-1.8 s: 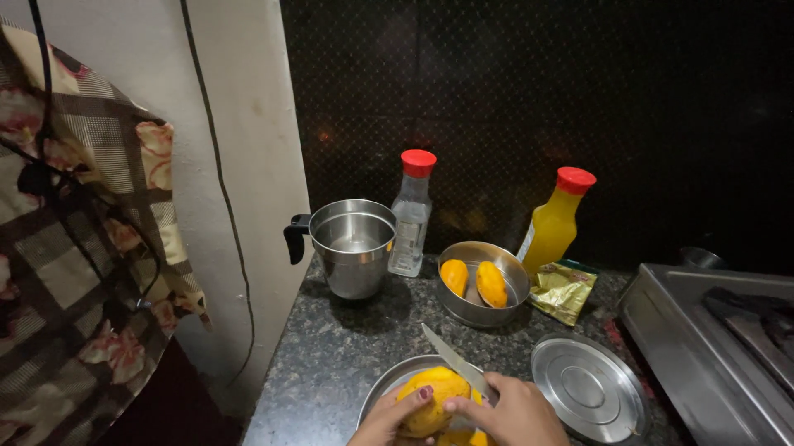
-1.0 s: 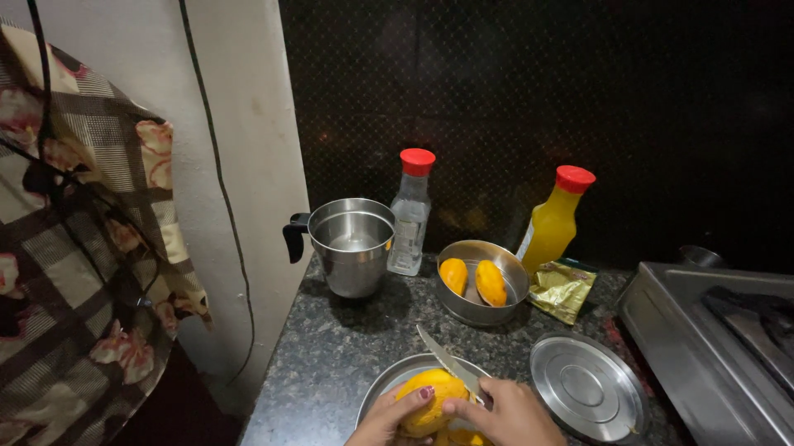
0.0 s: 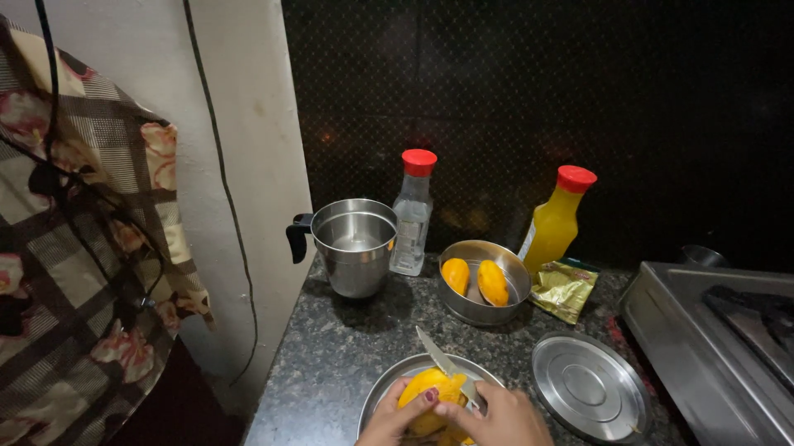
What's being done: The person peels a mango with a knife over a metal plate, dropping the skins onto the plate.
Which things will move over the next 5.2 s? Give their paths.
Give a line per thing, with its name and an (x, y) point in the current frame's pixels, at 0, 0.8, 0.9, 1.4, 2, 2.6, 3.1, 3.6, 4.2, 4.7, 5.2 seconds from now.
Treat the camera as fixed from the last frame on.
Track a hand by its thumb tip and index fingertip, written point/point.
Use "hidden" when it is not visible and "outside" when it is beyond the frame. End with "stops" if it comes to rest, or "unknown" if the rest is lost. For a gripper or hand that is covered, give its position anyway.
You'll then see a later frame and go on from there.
large yellow mango: (431, 399) (435, 399) (435, 400) (438, 402) (438, 403) (441, 404) (443, 404) stops
knife with green handle: (464, 384) (465, 387) (465, 389) (468, 392) (467, 392) (464, 399) (466, 400) (464, 404) (470, 399) (468, 402) (466, 417)
left hand: (428, 391)/(433, 380) (423, 389)/(435, 381) (421, 386)/(437, 381) (410, 382)/(438, 381) (407, 376)/(444, 378) (394, 371)/(453, 381) (393, 369)/(452, 381) (395, 365)/(456, 379) (402, 366)/(458, 384) (405, 365)/(456, 379) (401, 362)/(452, 372)
right hand: (442, 406)/(473, 414) (442, 407)/(461, 400) (443, 405)/(459, 396) (437, 404)/(466, 405) (439, 404)/(471, 419) (442, 407)/(471, 427) (433, 422)/(476, 433) (437, 416)/(473, 426) (438, 416)/(475, 412) (439, 414)/(475, 426) (442, 420)/(473, 429)

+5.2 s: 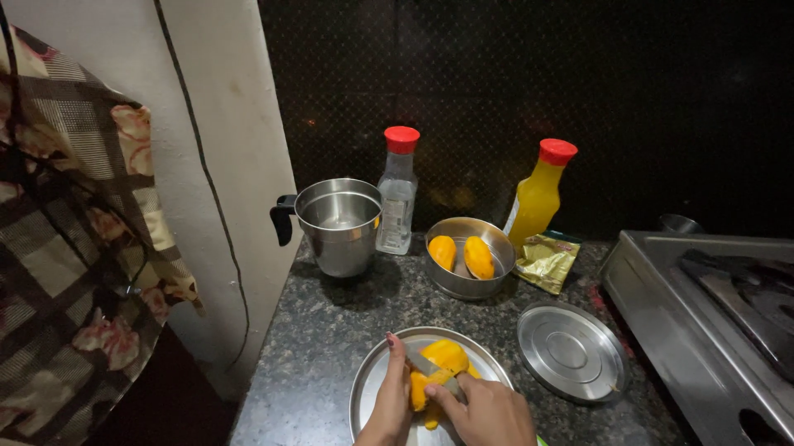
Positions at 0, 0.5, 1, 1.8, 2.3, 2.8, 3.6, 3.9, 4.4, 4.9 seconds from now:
large yellow mango: (435, 373) (434, 375) (434, 373) (434, 368) (423, 365) (406, 364) stops
knife with green handle: (454, 387) (455, 383) (454, 387) (447, 386) (444, 406) (455, 401) (470, 378) (487, 377) (490, 367) (502, 366)
left hand: (389, 338)/(440, 345) (380, 330)/(442, 348) (375, 324)/(445, 351) (360, 323)/(437, 346) (337, 339)/(431, 357) (379, 336)/(419, 343) (403, 343)/(421, 340) (396, 343)/(414, 339) (399, 344)/(416, 342) (380, 337)/(413, 344)
right hand: (430, 391)/(462, 398) (418, 409)/(458, 390) (419, 406)/(459, 389) (417, 400)/(458, 390) (417, 417)/(457, 409) (440, 408)/(468, 434) (468, 364)/(484, 395) (463, 396)/(496, 385) (480, 357)/(499, 379) (463, 385)/(514, 389)

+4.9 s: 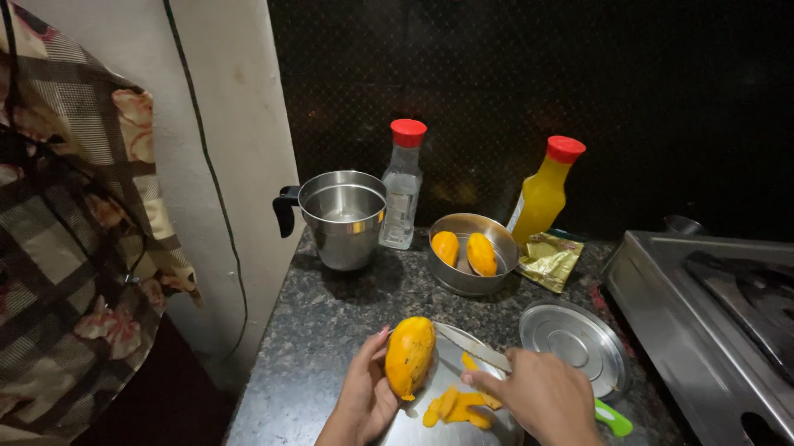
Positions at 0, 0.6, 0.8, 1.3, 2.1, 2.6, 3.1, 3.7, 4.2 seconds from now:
large yellow mango: (411, 357) (415, 365) stops
knife with green handle: (502, 362) (459, 354) stops
left hand: (381, 330)/(413, 338) (410, 349)/(428, 351) (414, 352)/(432, 355) (411, 345)/(432, 353) (389, 333)/(431, 351) (395, 337)/(430, 353) (395, 337)/(431, 352) (390, 336)/(427, 348) (389, 333)/(431, 348)
right hand: (463, 380)/(514, 385) (430, 383)/(464, 380) (426, 382)/(465, 378) (423, 382)/(465, 383) (421, 379)/(465, 383) (419, 378)/(465, 381) (420, 376)/(461, 385) (414, 371)/(451, 379) (418, 376)/(464, 386)

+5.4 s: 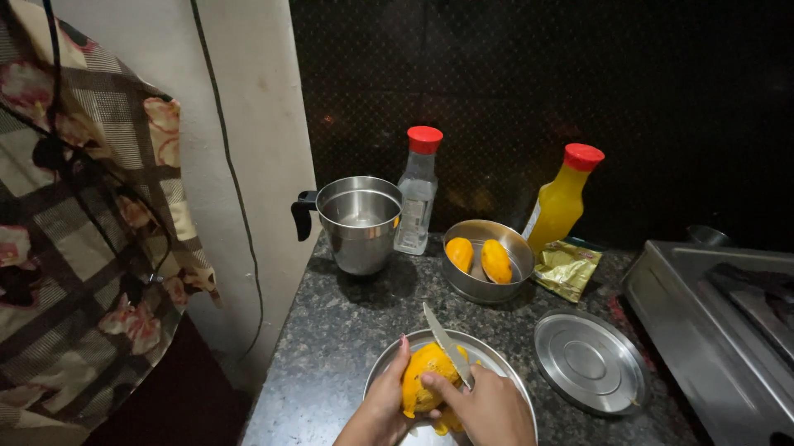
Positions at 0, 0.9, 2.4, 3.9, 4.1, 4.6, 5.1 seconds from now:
knife with green handle: (464, 368) (473, 373) (456, 377) (447, 408) (460, 401) (501, 379) (486, 365)
left hand: (402, 339)/(442, 356) (399, 335)/(444, 360) (396, 336)/(449, 358) (365, 335)/(439, 355) (364, 336)/(439, 354) (364, 337)/(435, 348) (421, 358)/(443, 364)
right hand: (425, 379)/(468, 397) (433, 394)/(483, 396) (429, 386)/(462, 402) (426, 419)/(457, 409) (451, 401)/(484, 420) (470, 396)/(510, 402) (457, 385)/(487, 391)

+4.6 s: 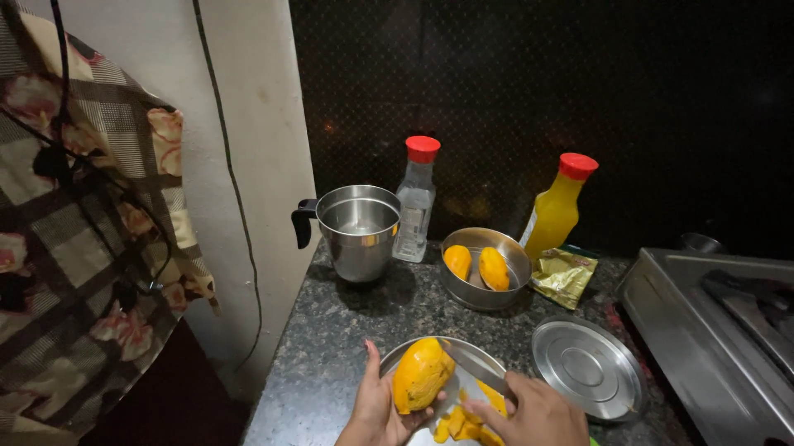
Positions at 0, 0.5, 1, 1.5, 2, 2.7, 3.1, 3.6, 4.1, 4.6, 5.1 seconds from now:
large yellow mango: (422, 374) (431, 389) (433, 398) (434, 398) (433, 398) (429, 392) stops
knife with green handle: (500, 385) (485, 371) (482, 376) (476, 377) (473, 376) (467, 371) (465, 372) (462, 380) (469, 376) (470, 375) (463, 380)
left hand: (364, 343)/(435, 354) (421, 363)/(443, 370) (424, 362)/(447, 383) (427, 361)/(447, 384) (416, 357)/(447, 384) (405, 355)/(438, 365) (399, 353)/(428, 366) (393, 349)/(428, 366) (389, 349)/(438, 365) (388, 350)/(426, 370) (385, 349)/(435, 369)
right hand: (469, 402)/(509, 409) (457, 391)/(486, 397) (453, 407)/(475, 389) (450, 403)/(477, 405) (447, 401)/(479, 405) (438, 392)/(466, 394) (435, 394)/(462, 393) (439, 386)/(471, 404) (434, 399)/(466, 392) (434, 400)/(469, 388) (435, 397)/(471, 410)

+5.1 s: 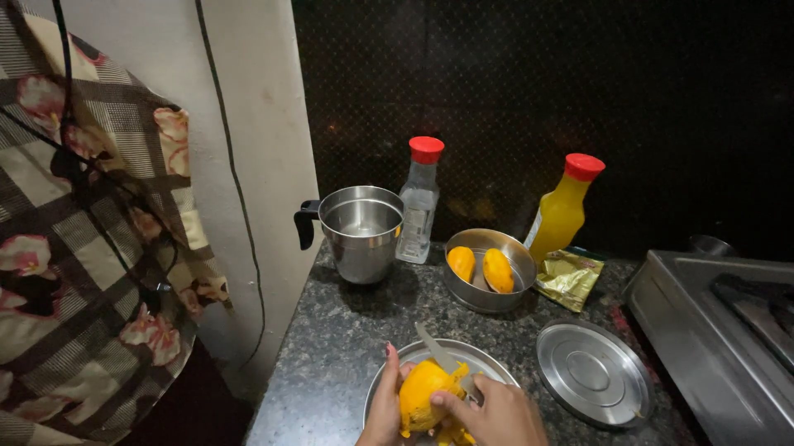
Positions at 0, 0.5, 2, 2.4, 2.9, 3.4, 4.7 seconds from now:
large yellow mango: (429, 395) (430, 395) (436, 387) (437, 388) (436, 384) (436, 379) (418, 380)
knife with green handle: (465, 380) (462, 380) (459, 386) (455, 391) (453, 394) (466, 414) (514, 387)
left hand: (387, 349)/(438, 369) (383, 349)/(439, 366) (379, 352)/(441, 366) (379, 352)/(441, 366) (375, 359)/(436, 366) (383, 364)/(439, 362) (365, 354)/(430, 358)
right hand: (436, 398)/(474, 411) (433, 401)/(469, 401) (429, 405)/(467, 380) (432, 403)/(470, 401) (432, 399)/(469, 401) (448, 419)/(486, 423) (525, 407)/(506, 404)

